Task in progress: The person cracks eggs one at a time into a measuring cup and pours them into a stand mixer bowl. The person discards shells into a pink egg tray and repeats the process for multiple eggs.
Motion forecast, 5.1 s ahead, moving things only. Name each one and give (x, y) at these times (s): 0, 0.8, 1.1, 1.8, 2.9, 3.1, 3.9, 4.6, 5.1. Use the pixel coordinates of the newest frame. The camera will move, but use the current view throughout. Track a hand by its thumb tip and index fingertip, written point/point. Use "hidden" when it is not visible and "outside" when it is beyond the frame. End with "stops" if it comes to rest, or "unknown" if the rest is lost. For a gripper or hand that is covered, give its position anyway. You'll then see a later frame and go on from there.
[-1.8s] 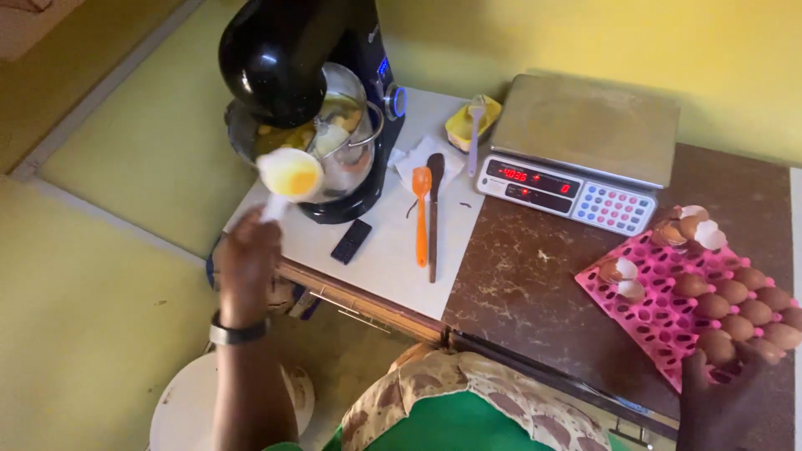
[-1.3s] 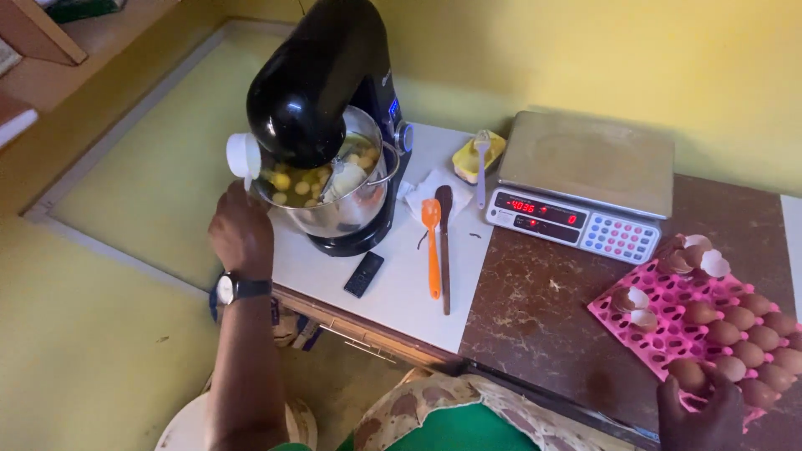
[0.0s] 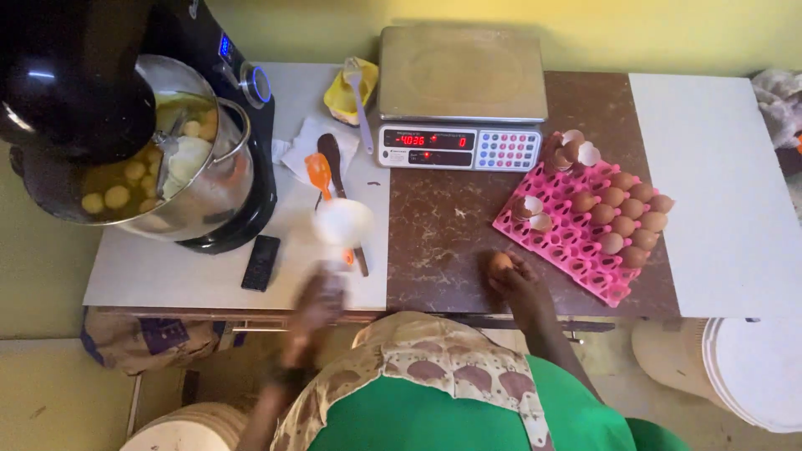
white measuring cup: (341, 224) (434, 254) (434, 254) (434, 254) (434, 254) (434, 254) (430, 247) (285, 228) (14, 179)
brown egg: (501, 263) (445, 238) (434, 240) (433, 240) (431, 237) (433, 240) (544, 221) stops
left hand: (327, 286)/(326, 266) (435, 245)/(440, 227) (435, 246)/(431, 226) (433, 249)/(438, 230) (420, 247)/(414, 226) (425, 242)/(421, 237) (407, 266)/(410, 266) (263, 265)/(285, 262) (30, 231)/(30, 224)
right hand: (502, 268)/(504, 251) (442, 234)/(438, 226) (437, 245)/(440, 226) (443, 252)/(437, 230) (443, 243)/(446, 231) (441, 250)/(440, 232) (549, 230)/(557, 211) (645, 176)/(648, 182) (617, 182)/(622, 171)

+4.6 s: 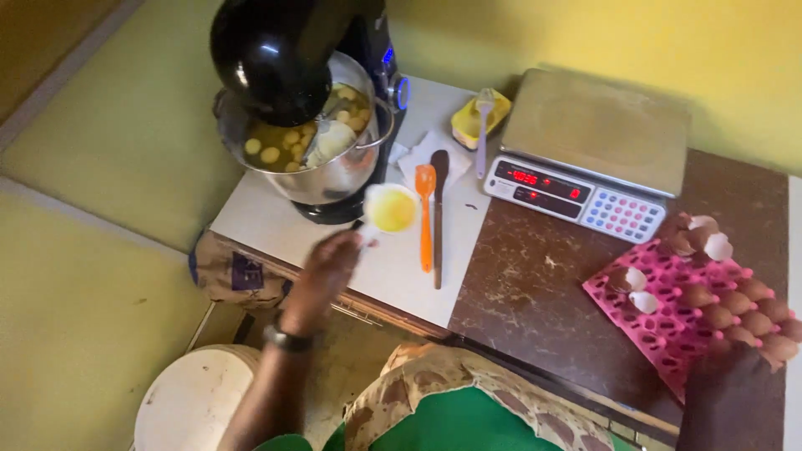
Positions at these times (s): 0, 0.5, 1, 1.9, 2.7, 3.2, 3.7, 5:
white measuring cup: (391, 209) (212, 109) (177, 58) (290, 198) (514, 277) stops
pale brown egg: (718, 339) (718, 339) (662, 332) (588, 324) (548, 288) (514, 271) (511, 273) (516, 277)
left hand: (356, 236)/(374, 241) (203, 151)/(204, 146) (170, 108)/(173, 105) (291, 243)/(295, 242) (490, 282)/(502, 266) (512, 274)/(518, 258) (510, 277)/(520, 259) (514, 269)/(508, 268)
right hand: (782, 286)/(784, 293) (744, 280)/(754, 269) unknown

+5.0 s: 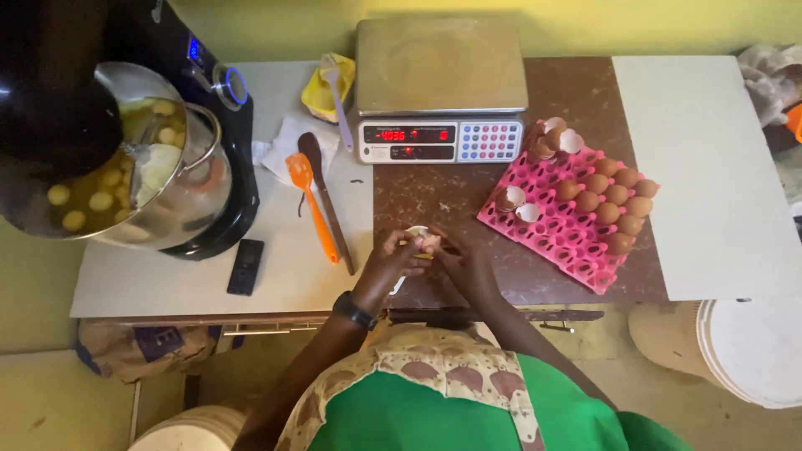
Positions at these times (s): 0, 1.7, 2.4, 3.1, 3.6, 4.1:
white measuring cup: (417, 244) outside outside (117, 266) (432, 248) (434, 251)
pale brown egg: (426, 242) (514, 194) stops
brown egg: (619, 243) (596, 238) (607, 236) (531, 248) (490, 243) (445, 243)
left hand: (419, 238)/(415, 236) (17, 263)/outside outside/(0, 235) (159, 307)/(170, 301) (408, 271)/(414, 267) (431, 252)/(441, 230)
right hand: (428, 245)/(433, 223) (588, 239)/(605, 218) (625, 178)/(640, 169) (525, 254)/(531, 241) (481, 262)/(487, 238) (450, 245)/(448, 228)

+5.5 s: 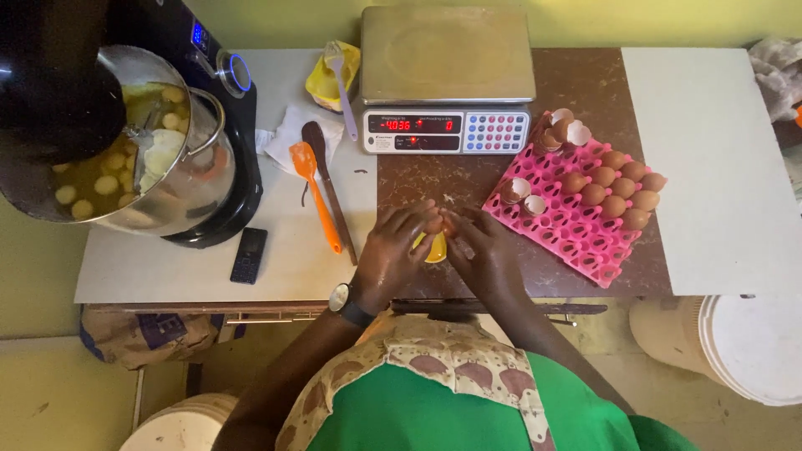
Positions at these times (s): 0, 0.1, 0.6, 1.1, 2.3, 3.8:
white measuring cup: (432, 248) (432, 248) (432, 248) (432, 248) (93, 237) outside
brown egg: (439, 223) (445, 215) (434, 234) (555, 213) hidden (551, 217)
brown egg: (573, 183) (573, 183) (573, 183) (573, 183) (546, 208) (496, 249)
left hand: (435, 235)/(440, 216) (440, 227)/(445, 208) (425, 242)/(419, 226) (416, 256)/(407, 243) (120, 302)/(112, 276) (19, 266)/(20, 256)
right hand: (444, 239)/(442, 215) (451, 235)/(449, 208) (436, 247)/(446, 229) (551, 220)/(562, 205) (546, 206)/(551, 192) (500, 248)/(497, 243)

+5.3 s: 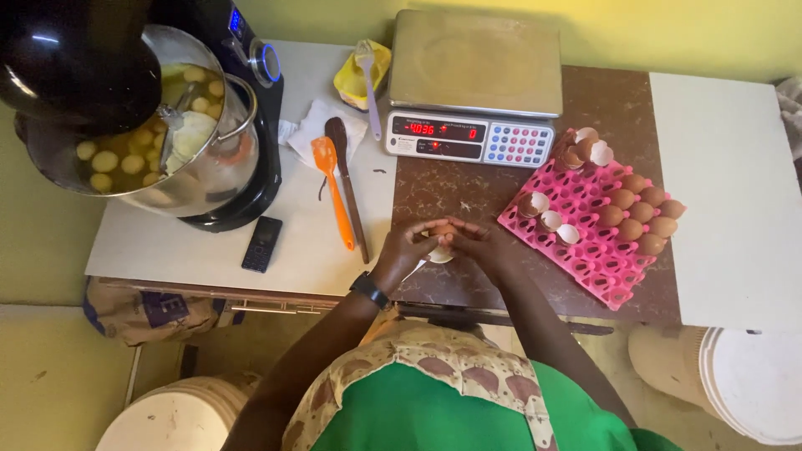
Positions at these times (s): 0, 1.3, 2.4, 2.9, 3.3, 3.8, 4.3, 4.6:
white measuring cup: (440, 251) (440, 251) (440, 251) (438, 244) (430, 240) (242, 195) (18, 148) outside
pink egg tray: (590, 225) (590, 225) (611, 212) (592, 223) stops
brown egg: (442, 232) (447, 239) (558, 193) (563, 203) stops
brown egg: (612, 215) (612, 215) (612, 215) (622, 197) (586, 221) (522, 247) (503, 245) (506, 245)
left hand: (443, 239)/(444, 220) (443, 249)/(445, 222) (541, 232)/(530, 213) (426, 260)/(416, 246) (414, 257)/(412, 256) (243, 252)/(251, 229) (58, 212)/(53, 189) (51, 190)/(38, 178)
right hand: (444, 237)/(444, 219) (452, 247)/(466, 227) (552, 215)/(562, 207) (599, 214)/(608, 202) (588, 227)/(594, 223) (524, 248)/(525, 239) (504, 248)/(503, 239) (508, 247)/(512, 235)

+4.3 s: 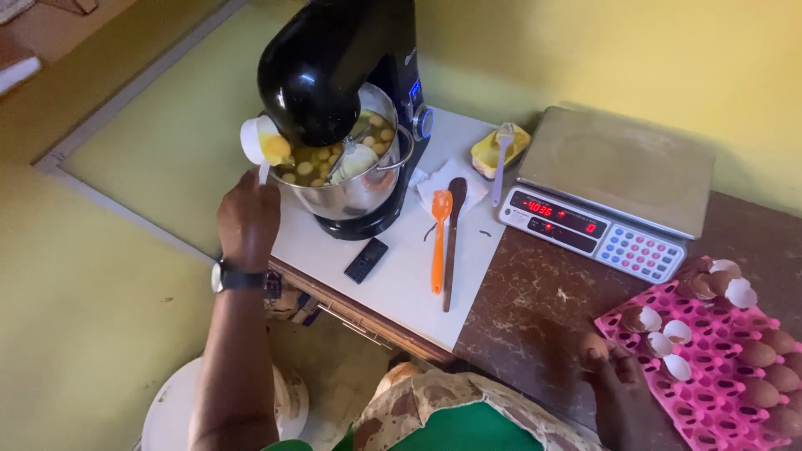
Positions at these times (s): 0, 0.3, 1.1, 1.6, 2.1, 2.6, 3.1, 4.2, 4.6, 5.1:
white measuring cup: (263, 142) (252, 124) (259, 193) (517, 314) (524, 310) (524, 310) (524, 310) (524, 310) (524, 310) (517, 307)
brown egg: (593, 348) (597, 351) (608, 359) (588, 356) (563, 330) (531, 302) (529, 301) (541, 302) (568, 307) hidden
left hand: (263, 188)/(264, 172) (263, 172)/(258, 163) (273, 234)/(274, 221) (485, 325)/(491, 326) (498, 317)/(494, 304) (531, 305)/(531, 289) (523, 311)/(538, 297) (515, 307)/(521, 282) (525, 308)/(525, 298) (498, 326)/(494, 320)
right hand: (594, 352)/(595, 342) (599, 353)/(605, 343) (605, 366)/(607, 350) (577, 361)/(601, 344) (549, 351)/(557, 322) (531, 309)/(540, 292) (532, 318)/(535, 294) (534, 310)/(550, 306) (561, 313)/(572, 305) (738, 361)/(749, 361)

